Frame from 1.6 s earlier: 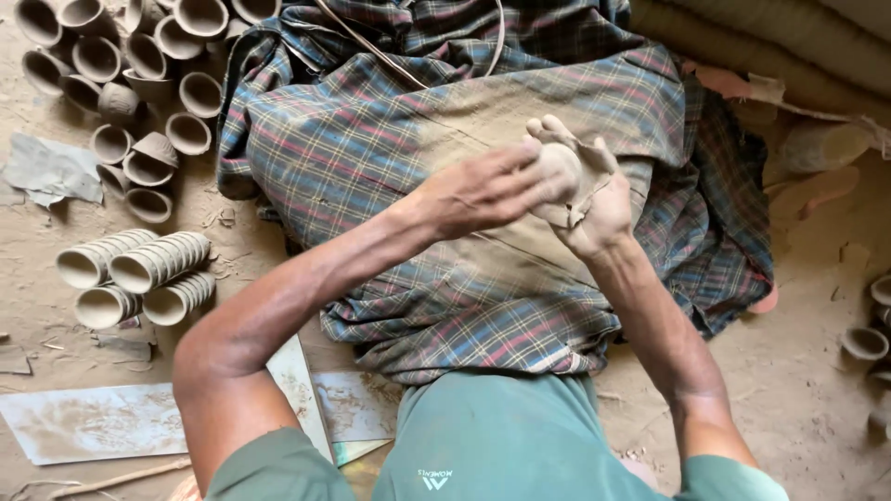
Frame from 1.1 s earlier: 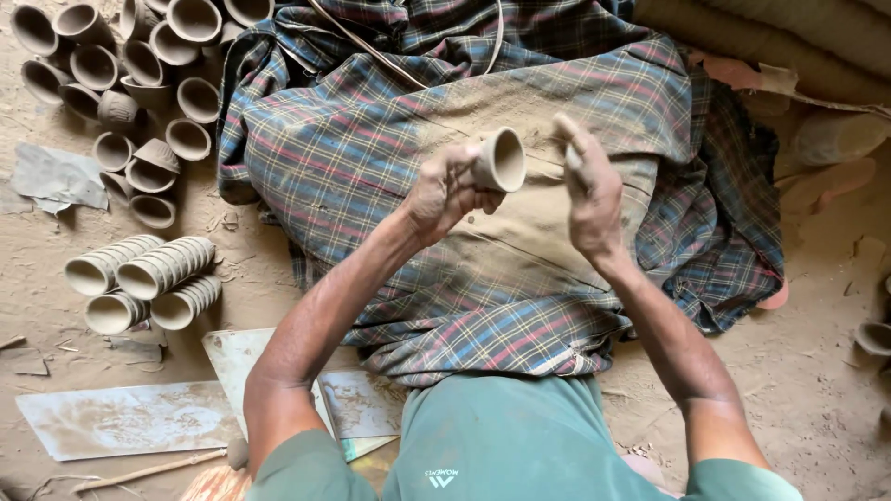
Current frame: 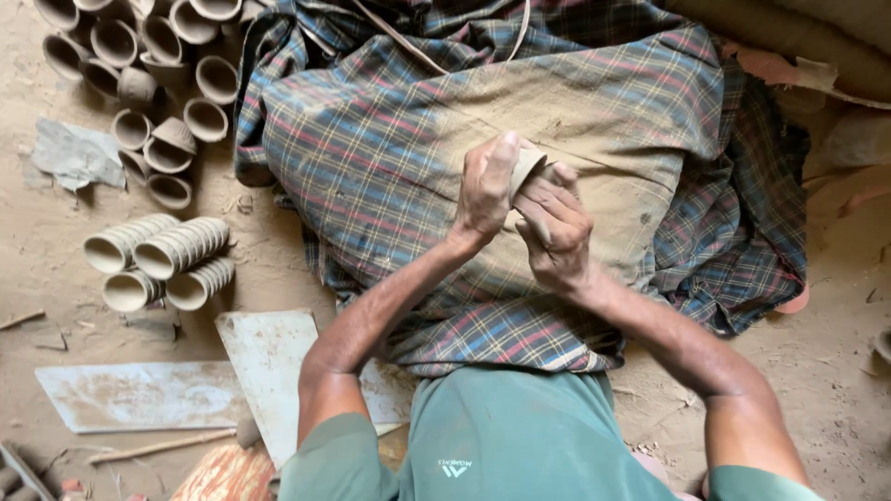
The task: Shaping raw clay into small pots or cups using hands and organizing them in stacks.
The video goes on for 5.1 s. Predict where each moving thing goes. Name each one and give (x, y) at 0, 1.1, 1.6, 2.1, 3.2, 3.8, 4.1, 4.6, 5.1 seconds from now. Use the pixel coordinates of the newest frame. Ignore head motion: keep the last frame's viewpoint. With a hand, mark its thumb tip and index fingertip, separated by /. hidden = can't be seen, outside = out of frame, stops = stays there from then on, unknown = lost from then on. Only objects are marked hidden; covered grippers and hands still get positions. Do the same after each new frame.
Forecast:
small pale clay cup: (523, 173) (538, 152) (545, 159) (552, 170) (559, 170) (558, 179) (543, 156) (486, 124) (507, 162)
worn grey sandpaper piece: (536, 195) (554, 198) (566, 203) (574, 200) (583, 203) (558, 203) (567, 167) (595, 162) (531, 178)
left hand: (508, 137)/(533, 160) (536, 122)/(549, 142) (546, 122)/(554, 142) (556, 126)/(562, 150) (558, 151)/(565, 119) (551, 148)/(568, 144) (547, 104)/(568, 144) (479, 80)/(506, 98) (494, 112)/(533, 137)
right hand: (513, 216)/(507, 192) (527, 199)/(526, 185) (538, 197)/(537, 192) (541, 197)/(547, 196) (553, 194)/(547, 195) (562, 202)/(552, 187) (545, 192)/(537, 169) (615, 156)/(594, 132) (511, 185)/(506, 158)

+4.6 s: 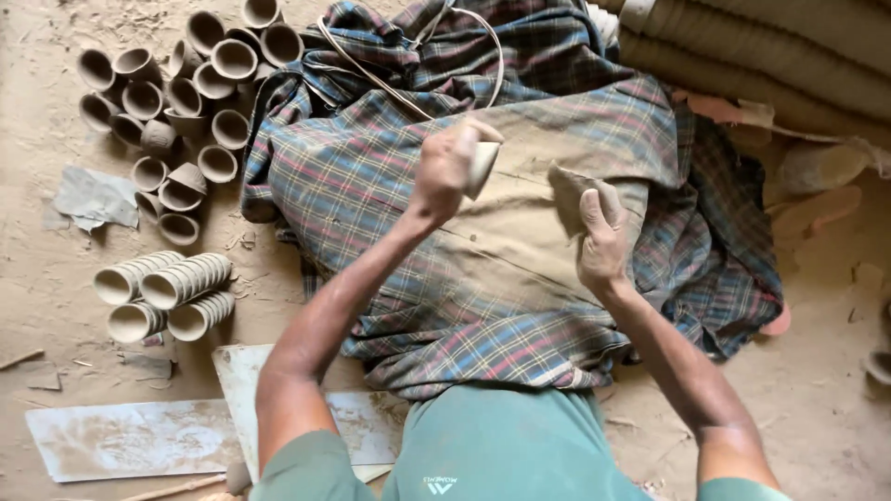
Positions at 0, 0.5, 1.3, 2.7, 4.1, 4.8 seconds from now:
small pale clay cup: (479, 167) (495, 200) (515, 174) (516, 187) (543, 166) (521, 169)
worn grey sandpaper piece: (575, 198) (520, 212) (527, 213) (542, 231) (551, 210) (535, 209)
left hand: (472, 130)/(496, 146) (485, 156)/(519, 177) (506, 137)/(532, 160) (499, 171)/(519, 162) (534, 151)/(533, 157) (519, 149)/(513, 156)
right hand: (592, 192)/(573, 173) (503, 219)/(498, 195) (509, 211)/(507, 190) (507, 210)/(507, 202) (548, 198)/(533, 207) (527, 193)/(512, 195)

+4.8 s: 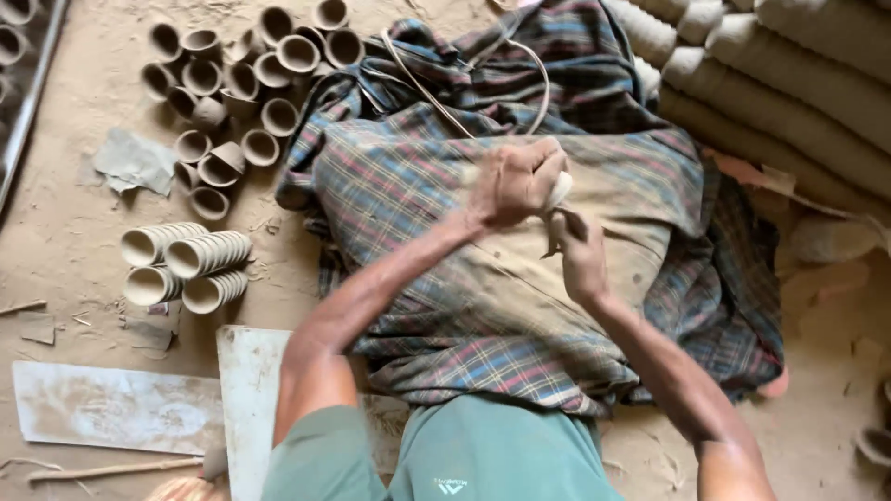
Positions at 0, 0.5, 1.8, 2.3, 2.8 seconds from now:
small pale clay cup: (555, 189) (502, 164) (206, 323) (224, 299) (224, 299)
worn grey sandpaper piece: (560, 231) (563, 224) (578, 195) (582, 203) (611, 212)
left hand: (562, 167)/(554, 174) (527, 150)/(528, 144) (213, 303)/(203, 314) (255, 248)/(247, 240) (253, 183)/(259, 185)
right hand: (555, 214)/(539, 214) (585, 209)/(570, 196) (593, 181)/(583, 166) (600, 191)/(584, 187) (629, 194)/(614, 193)

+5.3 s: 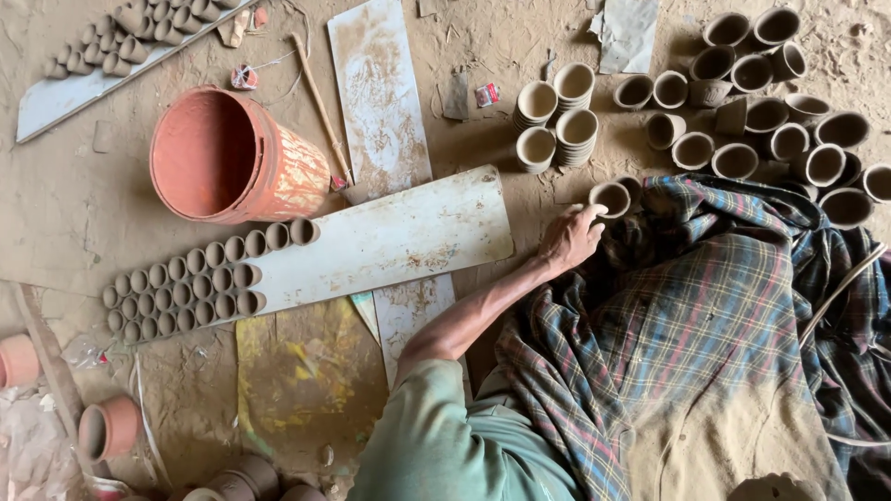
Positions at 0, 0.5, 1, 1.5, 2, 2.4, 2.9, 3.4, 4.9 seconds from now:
small dark clay cup: (608, 200) (628, 177) (620, 168) (638, 127) (642, 128) (649, 129) (656, 139) (704, 148) (792, 483)
left hand: (600, 224)/(599, 209) (615, 203)/(619, 186) (612, 190)/(612, 180) (635, 148)/(632, 124) (625, 170)/(624, 143) (642, 158)/(635, 125) (629, 137)/(633, 145) (667, 141)/(678, 152) (779, 429)/(753, 436)

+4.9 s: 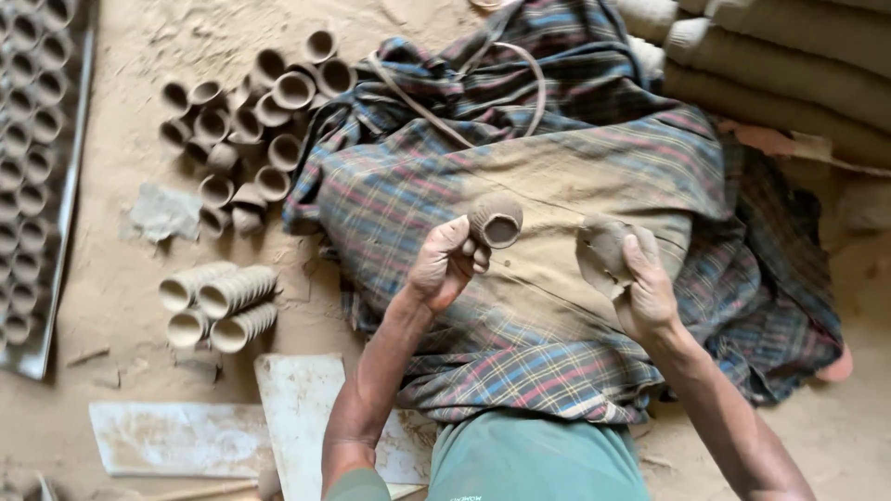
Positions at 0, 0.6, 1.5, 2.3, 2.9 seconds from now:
worn grey sandpaper piece: (611, 255) (670, 275) (641, 276) (628, 251) (625, 239)
small dark clay cup: (496, 223) (692, 244) (700, 258) (262, 86) (220, 125)
left hand: (457, 219)/(464, 240) (647, 269)/(646, 256) (626, 263)/(634, 255) (287, 98)/(289, 99) (263, 127)/(232, 109)
right hand: (631, 237)/(612, 226) (700, 245)/(669, 232) (670, 255)/(644, 238) (664, 237)/(628, 218) (658, 220)/(628, 201)

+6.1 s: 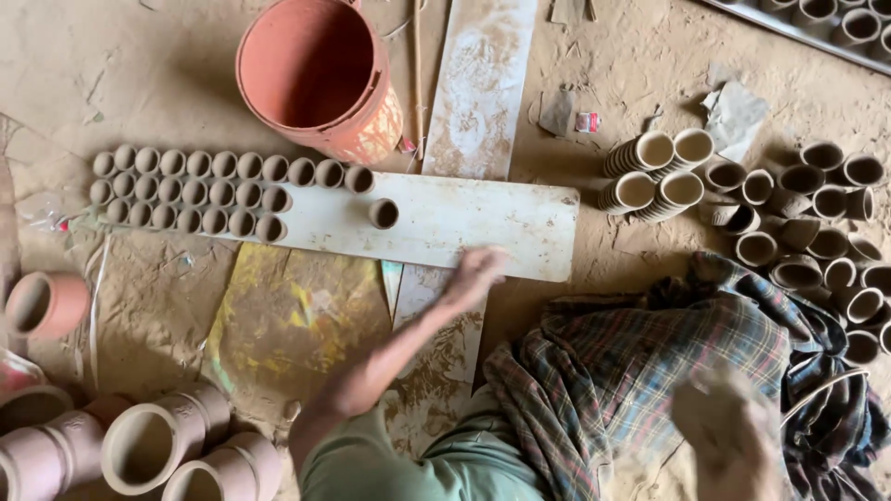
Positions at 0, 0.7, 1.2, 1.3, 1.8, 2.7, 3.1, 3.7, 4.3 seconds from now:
worn grey sandpaper piece: (713, 406) (424, 276) (389, 278) stops
long white board with rows of cups: (348, 213) (348, 213) (348, 213) (348, 213) (348, 213) (293, 239) (275, 226) (250, 232) (275, 231)
left hand: (500, 256)/(509, 253) (411, 269)/(418, 256) (564, 255)/(564, 221) (568, 254)/(568, 220) (573, 274)/(565, 261) (314, 276)/(314, 276) (283, 261)/(280, 261) (345, 281)/(324, 273) (425, 244)/(425, 233)
right hand: (721, 395)/(703, 360) (559, 303)/(547, 289) (561, 282)/(565, 267) (553, 277)/(564, 263) (543, 317)/(528, 304) (544, 280)/(538, 272) (512, 259)/(504, 250) (517, 270)/(507, 263) (534, 253)/(539, 235)

